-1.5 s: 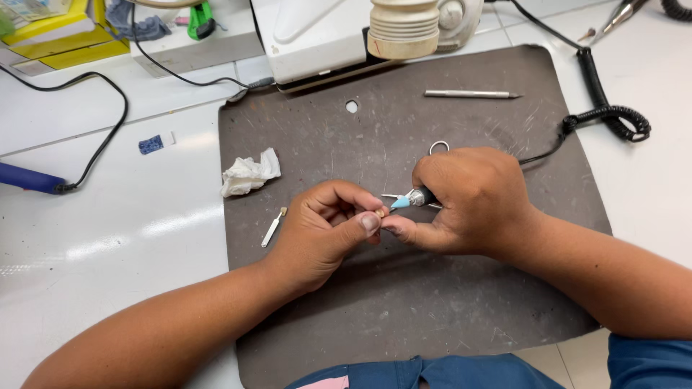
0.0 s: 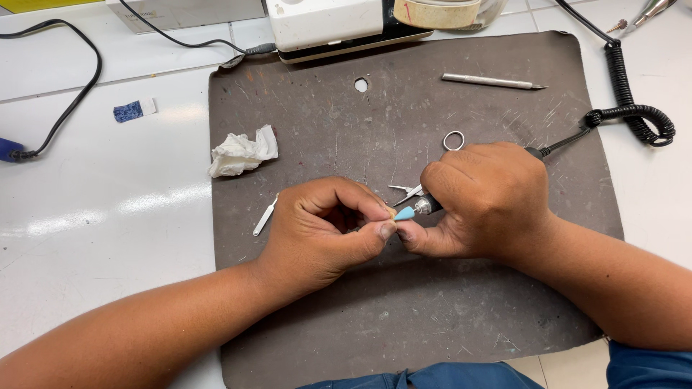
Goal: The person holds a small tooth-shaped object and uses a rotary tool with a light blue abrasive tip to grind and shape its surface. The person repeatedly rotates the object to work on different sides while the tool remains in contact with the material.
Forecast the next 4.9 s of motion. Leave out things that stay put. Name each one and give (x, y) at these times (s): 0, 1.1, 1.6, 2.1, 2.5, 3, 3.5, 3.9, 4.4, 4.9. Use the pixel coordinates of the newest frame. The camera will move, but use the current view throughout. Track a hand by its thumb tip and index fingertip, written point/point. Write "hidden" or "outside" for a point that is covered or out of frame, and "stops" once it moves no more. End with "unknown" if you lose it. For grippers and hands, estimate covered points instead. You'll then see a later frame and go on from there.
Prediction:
left hand: (387, 231)/(382, 220) (384, 231)/(379, 222) (385, 225)/(381, 216) (385, 224)/(380, 215) (385, 226)/(379, 217) (379, 216)/(375, 185) (379, 215)/(375, 182) (382, 218)/(377, 183) stops
right hand: (388, 228)/(449, 198) (386, 224)/(447, 194) (384, 226)/(446, 195) (385, 223)/(448, 195) (386, 222)/(448, 194) (392, 216)/(440, 194) (392, 212)/(445, 198) (387, 215)/(448, 198) stops

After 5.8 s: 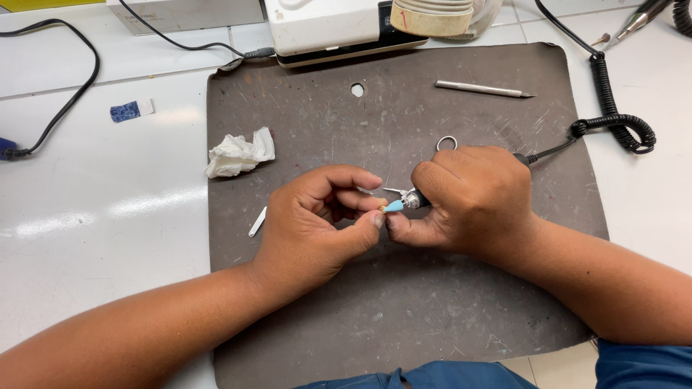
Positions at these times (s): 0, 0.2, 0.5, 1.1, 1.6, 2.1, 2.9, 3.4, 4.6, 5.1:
corded rotary tool with light blue tip: (419, 199) (419, 197) (418, 198) (433, 209) (439, 241) (438, 232) (425, 204) (422, 208) stops
left hand: (378, 218)/(376, 184) (377, 218)/(375, 184) (376, 215)/(374, 181) (375, 220)/(368, 177) (378, 213)/(374, 170) (384, 219)/(375, 169) (383, 229)/(375, 174) (383, 229)/(378, 174) stops
right hand: (379, 213)/(439, 197) (378, 214)/(439, 196) (381, 207)/(438, 195) (387, 215)/(411, 185) (403, 213)/(392, 206) (396, 203)/(403, 199) (383, 238)/(439, 200) stops

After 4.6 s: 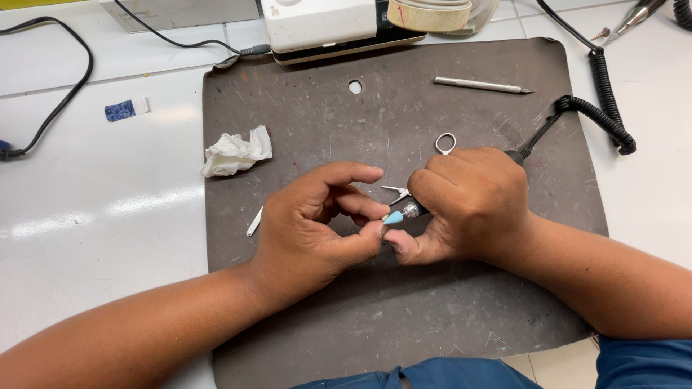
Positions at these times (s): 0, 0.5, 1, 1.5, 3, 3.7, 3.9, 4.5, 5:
corded rotary tool with light blue tip: (418, 207) (419, 206) (417, 205) (417, 204) (422, 206) (421, 204) (420, 203) (444, 221) (462, 242)
left hand: (382, 227)/(379, 175) (382, 226)/(378, 174) (382, 226)/(378, 172) (382, 225)/(376, 172) (384, 232)/(377, 179) (383, 231)/(376, 178) (382, 230)/(375, 177) (383, 233)/(375, 171) (384, 242)/(380, 175)
right hand: (379, 239)/(434, 200) (380, 237)/(436, 200) (378, 232)/(435, 198) (378, 232)/(434, 198) (381, 243)/(435, 201) (378, 239)/(435, 200) (379, 240)/(433, 199) (401, 248)/(441, 215) (408, 229)/(424, 210)

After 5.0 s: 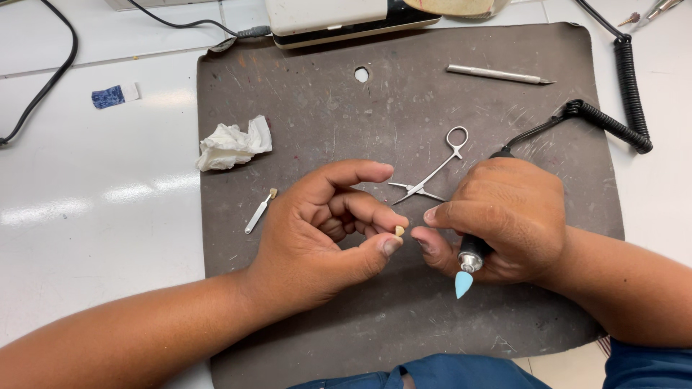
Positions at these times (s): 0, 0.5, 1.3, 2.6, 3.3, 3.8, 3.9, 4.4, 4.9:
small beige tooth-shaped piece: (399, 230) (402, 232) (403, 230) (401, 240) (406, 252) (404, 249) stops
corded rotary tool with light blue tip: (474, 247) (471, 259) (465, 261) (460, 229) (441, 229) stops
left hand: (390, 245)/(386, 173) (390, 244)/(389, 177) (391, 238)/(391, 182) (397, 259)/(394, 196) (403, 267)/(386, 247) (402, 265)/(383, 251) (399, 264)/(383, 249) (398, 264)/(381, 246) (398, 264)/(381, 244)
right hand: (416, 231)/(434, 213) (411, 241)/(426, 221) (410, 238)/(425, 227) (413, 261)/(450, 220) (396, 276)/(454, 224) (393, 270)/(456, 225) stops

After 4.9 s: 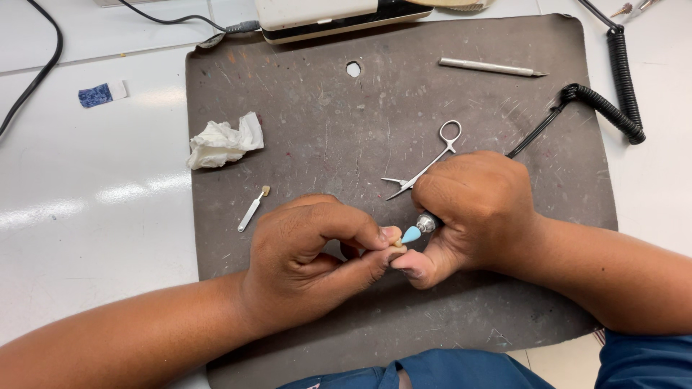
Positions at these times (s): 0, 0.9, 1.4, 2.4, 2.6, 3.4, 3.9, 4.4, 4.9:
small beige tooth-shaped piece: (397, 243) (397, 243) (396, 242) (395, 236) (397, 240) hidden hidden hidden (392, 227)
corded rotary tool with light blue tip: (432, 220) (431, 222) (431, 221) (431, 221) (432, 218) (430, 221) (429, 222) (427, 219) (459, 241)
left hand: (392, 260)/(374, 240) (393, 260)/(377, 239) (390, 258)/(377, 238) (396, 250)/(377, 229) (397, 255)/(380, 229) (396, 266)/(387, 232) (397, 264)/(388, 233) (394, 262)/(386, 237) (382, 246)/(377, 198)
right hand: (389, 266)/(448, 217) (389, 272)/(445, 220) (390, 272)/(447, 220) (387, 264)/(451, 217) (388, 268)/(451, 214) (387, 271)/(453, 215) (382, 268)/(453, 215) (383, 266)/(449, 212) (395, 254)/(412, 210)

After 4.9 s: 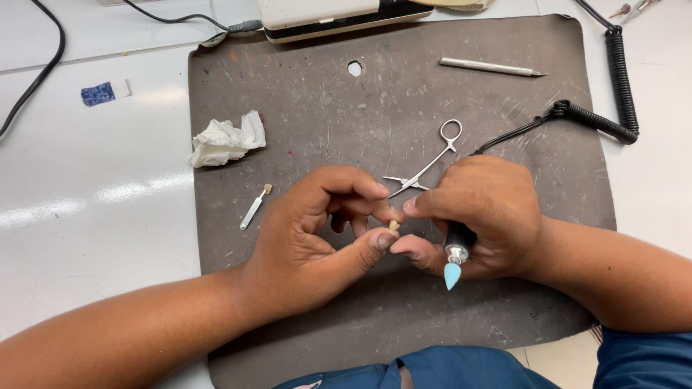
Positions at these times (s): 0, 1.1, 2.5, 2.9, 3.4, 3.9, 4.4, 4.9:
small beige tooth-shaped piece: (394, 225) (396, 217) (382, 219) (376, 206) (373, 217) hidden hidden hidden
corded rotary tool with light blue tip: (460, 238) (461, 238) (460, 220) (470, 223) (434, 192) (450, 240) stops
left hand: (384, 243)/(379, 195) (385, 224)/(384, 193) (382, 235)/(379, 212) (367, 215)/(379, 205) (367, 225)/(374, 214) (386, 232)/(384, 229) (392, 238)/(399, 223) (391, 231)/(396, 223)
right hand: (397, 251)/(414, 207) (398, 231)/(408, 218) (411, 210)/(414, 200) (470, 247)/(453, 208) (413, 208)/(414, 182) (404, 224)/(402, 208) (403, 232)/(406, 219) (405, 227)/(402, 217)

